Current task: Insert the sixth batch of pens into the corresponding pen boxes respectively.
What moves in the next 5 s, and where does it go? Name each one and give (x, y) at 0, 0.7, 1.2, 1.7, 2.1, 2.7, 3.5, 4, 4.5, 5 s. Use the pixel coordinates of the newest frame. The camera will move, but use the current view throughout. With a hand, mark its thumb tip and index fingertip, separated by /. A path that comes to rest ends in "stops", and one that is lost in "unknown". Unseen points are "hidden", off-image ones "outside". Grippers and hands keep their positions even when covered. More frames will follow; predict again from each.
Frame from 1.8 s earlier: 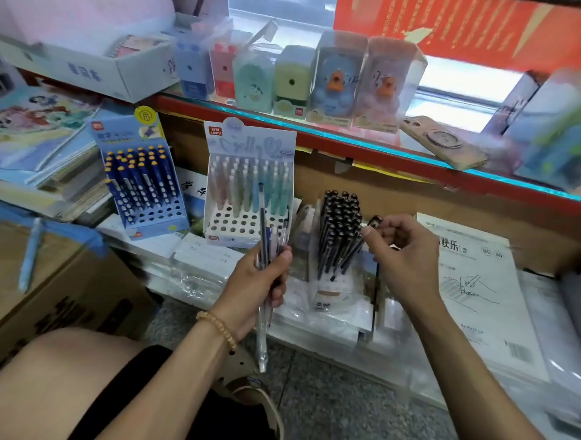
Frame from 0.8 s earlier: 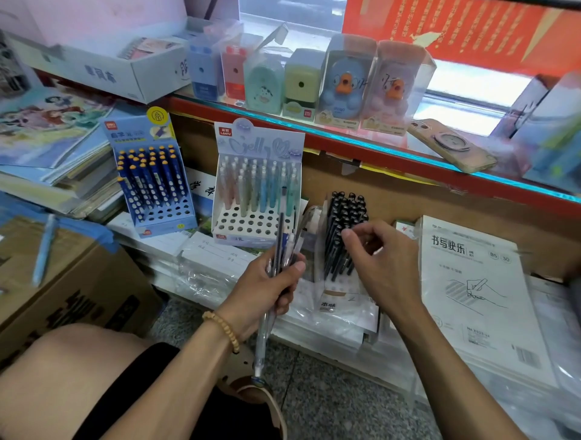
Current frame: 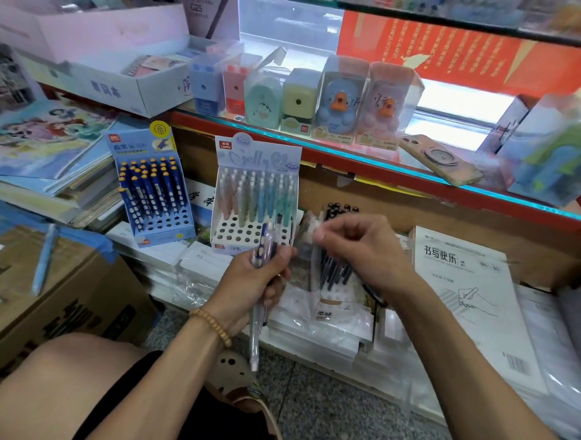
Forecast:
bunch of assorted pens: (261, 286) (286, 298) (277, 309) (278, 308) (278, 300) (249, 289) (277, 307) (267, 301) (259, 295) (262, 291)
black gel pen: (350, 270) (368, 255) (365, 262) (349, 269) hidden hidden hidden hidden hidden hidden
black gel pen: hidden hidden hidden hidden (298, 284) (316, 278) (375, 266) (367, 265) (351, 262) (353, 262)
black gel pen: hidden hidden hidden hidden hidden hidden (288, 326) (297, 328) (310, 301) (317, 278)
left hand: (291, 252)/(297, 259) (316, 271)/(317, 282) (303, 280)/(304, 284) (305, 274)/(304, 282) (297, 257)/(301, 256) (262, 245)/(269, 246) (295, 266)/(305, 279) (283, 257)/(296, 268) (276, 255)/(280, 261) (273, 248)/(277, 252)
right hand: (314, 232)/(313, 238) (394, 237)/(391, 236) (370, 250)/(372, 258) (345, 265)/(355, 270) (326, 278)/(327, 292) (351, 296)/(353, 296) (381, 253)/(388, 252) (370, 250)/(374, 253) (354, 249)/(355, 248) (366, 258)/(362, 274)

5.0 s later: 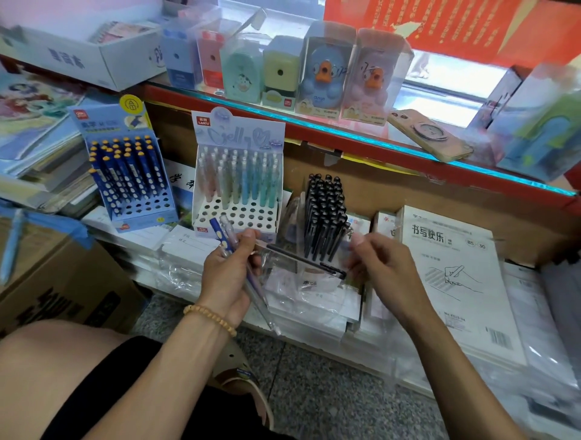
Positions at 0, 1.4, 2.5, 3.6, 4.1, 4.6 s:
bunch of assorted pens: (245, 274) (246, 290) (183, 254) (137, 240) (119, 238) hidden
black gel pen: (301, 259) (332, 244) hidden hidden hidden hidden
pale pink pen: hidden (259, 290) (232, 192) (207, 171) (207, 177) hidden
dark blue dotted pencil: hidden hidden (194, 215) (139, 228) (144, 214) (110, 195)
translucent grey-white pen: hidden hidden hidden (136, 263) (114, 264) (85, 258)
left hand: (255, 230)/(260, 233) (255, 238)/(274, 251) (225, 221)/(229, 229) (138, 186)/(161, 205) (142, 187)/(155, 205) (94, 184)/(99, 197)
right hand: (350, 238)/(347, 255) (341, 229)/(337, 233) (242, 160)/(242, 165) (208, 151)/(206, 144) (200, 152)/(201, 153) (151, 189)/(151, 190)

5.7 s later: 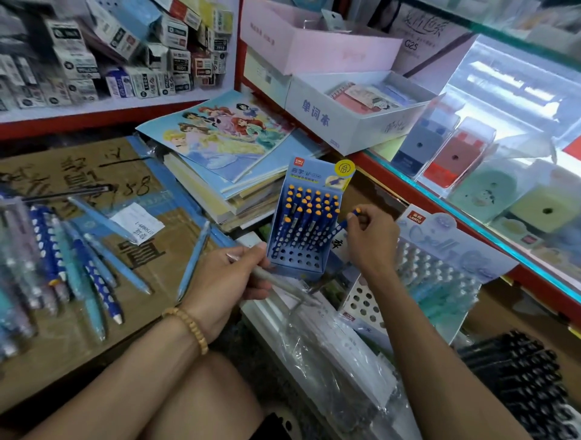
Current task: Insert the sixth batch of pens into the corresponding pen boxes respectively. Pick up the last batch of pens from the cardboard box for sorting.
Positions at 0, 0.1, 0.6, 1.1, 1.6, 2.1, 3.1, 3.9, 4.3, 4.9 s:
dark blue dotted pencil: (338, 229) (337, 232) (328, 236) hidden hidden hidden hidden hidden hidden hidden
translucent grey-white pen: (272, 279) (280, 277) (293, 268) (347, 305) (440, 301) (407, 299) hidden hidden hidden hidden
dark blue dotted pencil: (96, 279) (96, 279) (96, 279) (96, 279) (96, 279) (96, 279) hidden (113, 289) (94, 285) (99, 293)
left hand: (265, 244)/(270, 266) (272, 256)/(276, 264) (278, 278)/(281, 266) (335, 319)/(336, 307) (340, 310)/(349, 322) (340, 324)/(344, 329) (67, 304)/(90, 297) (22, 267)/outside (9, 251)/outside (15, 260)/outside
right hand: (352, 212)/(347, 211) (352, 215)/(346, 214) (337, 218)/(338, 220) (372, 286)/(371, 284) (465, 280)/(471, 283) (415, 287)/(418, 292) (240, 278)/(233, 271) (82, 239)/(113, 210) (56, 190)/(79, 166) (24, 261)/(83, 207)

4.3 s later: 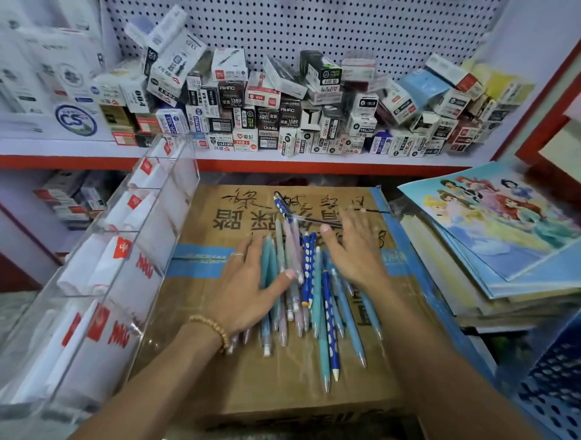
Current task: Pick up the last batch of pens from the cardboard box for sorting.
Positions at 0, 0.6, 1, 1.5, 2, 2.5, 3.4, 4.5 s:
bunch of pastel pens: (267, 286) (261, 286) (247, 279) (245, 257) (247, 229) (285, 209) (297, 215) (511, 419)
light blue pen: hidden hidden hidden hidden (327, 242) (348, 228) (354, 234) (569, 341)
dark blue dotted pencil: (330, 325) (332, 335) (332, 331) (351, 317) (360, 309) (370, 307) (387, 360) outside
mint green pen: hidden hidden hidden hidden (346, 254) (363, 247) (382, 258) outside
left hand: (295, 269)/(264, 230) (291, 275)/(249, 259) (258, 280)/(253, 276) (252, 258)/(252, 255) (281, 229)/(268, 224) (310, 212)/(304, 206) (323, 183)/(322, 192) (555, 407)/(516, 377)
right hand: (324, 224)/(339, 207) (297, 280)/(337, 245) (289, 271)/(319, 248) (307, 246)/(299, 243) (317, 231)/(313, 237) (338, 218)/(328, 228) (352, 223)/(330, 239) outside/(567, 312)

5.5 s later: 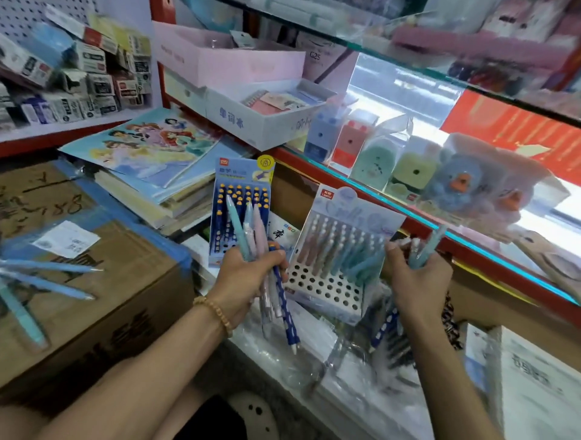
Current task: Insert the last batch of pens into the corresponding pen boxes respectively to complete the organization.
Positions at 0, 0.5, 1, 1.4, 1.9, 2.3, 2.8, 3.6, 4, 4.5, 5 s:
bunch of pastel pens: (260, 268) (266, 267) (259, 262) (260, 262) (261, 264) (288, 299) (233, 280) (161, 263) (156, 264) (156, 260) (152, 258)
light blue pen: (374, 260) (361, 257) (356, 252) (356, 252) (359, 253) hidden hidden hidden hidden hidden hidden
dark blue dotted pencil: (389, 322) (378, 310) (380, 303) (388, 305) (379, 305) (340, 288) (294, 251) (245, 215) (225, 222) (222, 223) hidden
mint green pen: (420, 259) (392, 255) (393, 244) (391, 243) (401, 243) (381, 249) (380, 232) (279, 205) (248, 207) (241, 200) (234, 202)
left hand: (282, 253)/(282, 255) (288, 253)/(287, 254) (282, 249)/(281, 251) (283, 250)/(281, 252) (284, 254)/(284, 258) (316, 295)/(309, 296) (261, 276)/(256, 273) (182, 245)/(182, 245) (178, 244)/(176, 244) (179, 242)/(177, 241) (176, 240)/(175, 239)
right hand: (391, 239)/(396, 267) (368, 240)/(371, 251) (365, 233)/(370, 233) (363, 237)/(366, 239) (371, 234)/(369, 238) (373, 221)/(370, 227) (374, 200)/(369, 201) (256, 202)/(255, 206) (229, 210)/(234, 216) (220, 207)/(227, 199) (227, 206)/(232, 214)

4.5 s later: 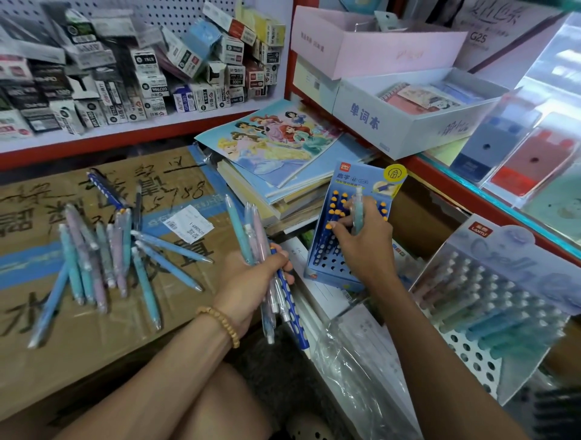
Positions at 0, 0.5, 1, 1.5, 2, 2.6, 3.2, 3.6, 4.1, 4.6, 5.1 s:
bunch of pastel pens: (261, 268) (258, 266) (306, 294) (329, 309) (381, 323) (371, 311) (377, 316) (378, 318) (376, 316) (373, 315) (346, 293)
light blue pen: hidden hidden (367, 272) (404, 291) (561, 349) (490, 331) (513, 340) hidden hidden hidden hidden
mint green pen: (358, 216) (349, 216) (385, 254) (461, 304) outside (522, 333) outside (539, 356) (531, 352) (510, 348) hidden
left hand: (286, 253)/(283, 251) (283, 251)/(283, 250) (338, 285)/(332, 285) (366, 310)/(359, 303) (414, 325)/(410, 328) (406, 307)/(400, 305) (410, 309)/(406, 310) (414, 311)/(409, 310) (412, 306)/(408, 307) (409, 303)/(406, 301) (368, 265)/(368, 272)
right hand: (333, 219)/(342, 212) (340, 219)/(344, 230) (390, 208)/(368, 209) (441, 262)/(418, 265) outside (483, 320)/(492, 334) outside/(563, 340) (550, 345)/(547, 361) (541, 338)/(542, 351) (519, 338)/(533, 345) (382, 332)/(378, 340)

